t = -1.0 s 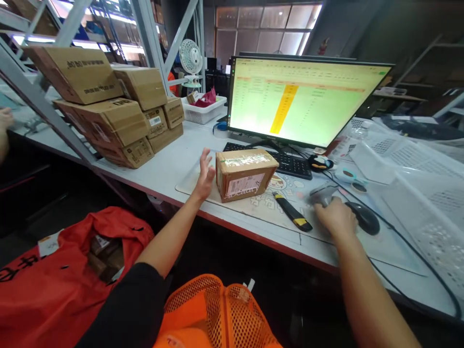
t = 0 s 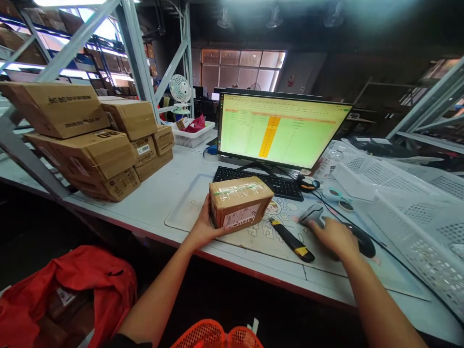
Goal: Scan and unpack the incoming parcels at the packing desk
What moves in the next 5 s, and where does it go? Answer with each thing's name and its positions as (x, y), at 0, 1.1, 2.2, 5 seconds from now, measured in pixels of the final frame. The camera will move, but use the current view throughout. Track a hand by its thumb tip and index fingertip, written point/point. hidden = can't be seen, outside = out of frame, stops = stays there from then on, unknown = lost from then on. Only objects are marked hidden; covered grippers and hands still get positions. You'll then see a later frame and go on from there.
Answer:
taped brown cardboard parcel: hidden hidden (214, 211) (233, 221)
grey barcode scanner: (316, 218) hidden (322, 232) (322, 232)
black and yellow utility knife: (291, 240) (291, 240) (247, 212) hidden
right hand: (311, 218)/(319, 220) (272, 191)/(276, 192) (251, 216)/(241, 199) unknown

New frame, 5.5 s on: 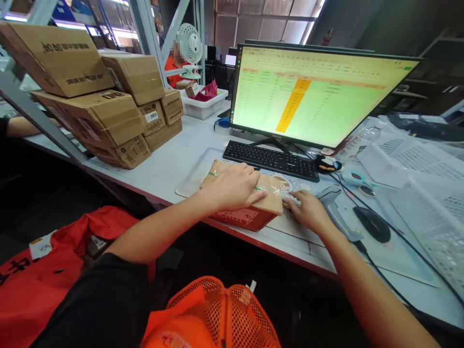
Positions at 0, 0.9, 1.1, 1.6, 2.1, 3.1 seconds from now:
taped brown cardboard parcel: (245, 196) (239, 194) (232, 199) (236, 199) (240, 199) (240, 202)
left hand: (268, 191)/(253, 184) (260, 235)/(245, 210) (246, 234)/(236, 199) (248, 215)/(239, 197) (236, 193)/(234, 193) (232, 195)/(233, 197)
right hand: (285, 196)/(285, 195) (258, 171)/(252, 168) (253, 184)/(254, 176) (257, 175)/(252, 164) (249, 184)/(253, 175) (227, 171)/(234, 170)

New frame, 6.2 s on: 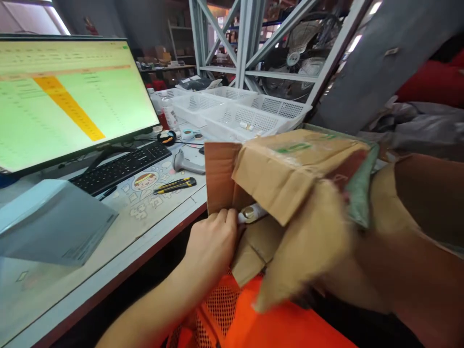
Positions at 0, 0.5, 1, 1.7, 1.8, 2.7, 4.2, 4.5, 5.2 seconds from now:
grey barcode scanner: (186, 163) (186, 163) (186, 163) (186, 163) (186, 163) (152, 162) (185, 165) (185, 165) (163, 167)
pale blue-white product box: (54, 224) (54, 224) (54, 224) (25, 234) (26, 232) outside hidden hidden hidden
small bottle with white cap: (250, 214) (194, 226) (138, 238) (125, 205) (124, 207) (124, 207) (124, 207) (120, 208) (96, 214)

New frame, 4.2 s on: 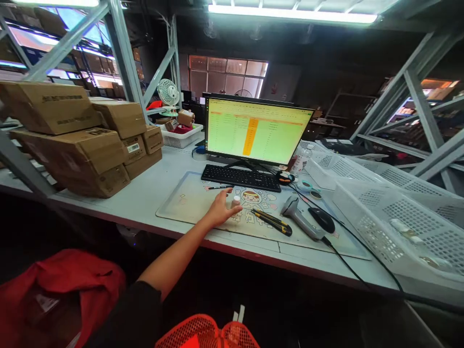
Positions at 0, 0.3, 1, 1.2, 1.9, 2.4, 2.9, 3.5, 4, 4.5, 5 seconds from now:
grey barcode scanner: (299, 217) (299, 217) (281, 204) (266, 212) (293, 209) stops
small bottle with white cap: (236, 205) (233, 205) (225, 198) (225, 199) (220, 191) (216, 192) stops
left hand: (240, 207)/(233, 193) (239, 213)/(234, 208) (228, 197)/(228, 194) (229, 198)/(229, 195) (229, 192)/(225, 190) (222, 189)/(219, 190) stops

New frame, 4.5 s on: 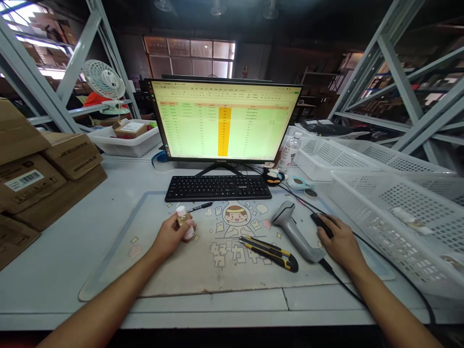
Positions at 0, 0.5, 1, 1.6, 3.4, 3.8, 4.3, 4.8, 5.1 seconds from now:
black computer mouse: (323, 225) (324, 226) (325, 226) (322, 232) hidden hidden hidden hidden (327, 262)
small brown box with white label: (131, 130) (131, 130) (131, 130) (131, 130) (133, 124) (123, 107) (83, 125) hidden outside
left hand: (193, 219)/(190, 219) (193, 219)/(190, 219) (194, 219)/(190, 219) (191, 219)/(190, 220) (144, 135)/(121, 127) (136, 122)/(109, 107) (70, 139)/(28, 107) outside (62, 347)/(85, 243)

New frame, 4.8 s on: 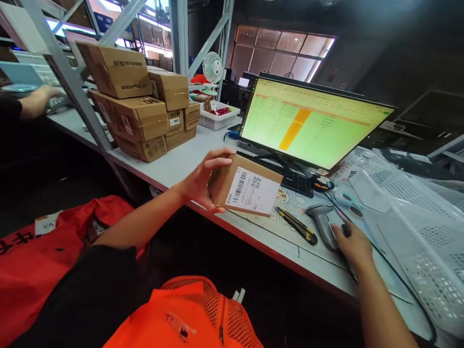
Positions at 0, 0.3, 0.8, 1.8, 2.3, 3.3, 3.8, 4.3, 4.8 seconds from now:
grey barcode scanner: (322, 222) (322, 222) (322, 222) (322, 222) (322, 222) (320, 216) (320, 232) (322, 215) (329, 212)
black computer mouse: hidden (351, 231) (356, 234) (349, 232) (352, 231) (363, 234) stops
small brown box with white label: (246, 187) (262, 191) (265, 208) (255, 209) (246, 193) (252, 193) (264, 200) (243, 193) (239, 191)
left hand: (223, 218)/(230, 164) (233, 177)/(231, 153) (240, 187)/(239, 152) (222, 189)/(247, 164) (226, 198)/(227, 171) (243, 213)/(239, 175) (256, 224)/(266, 183) (233, 205)/(227, 176) (230, 201)/(224, 178)

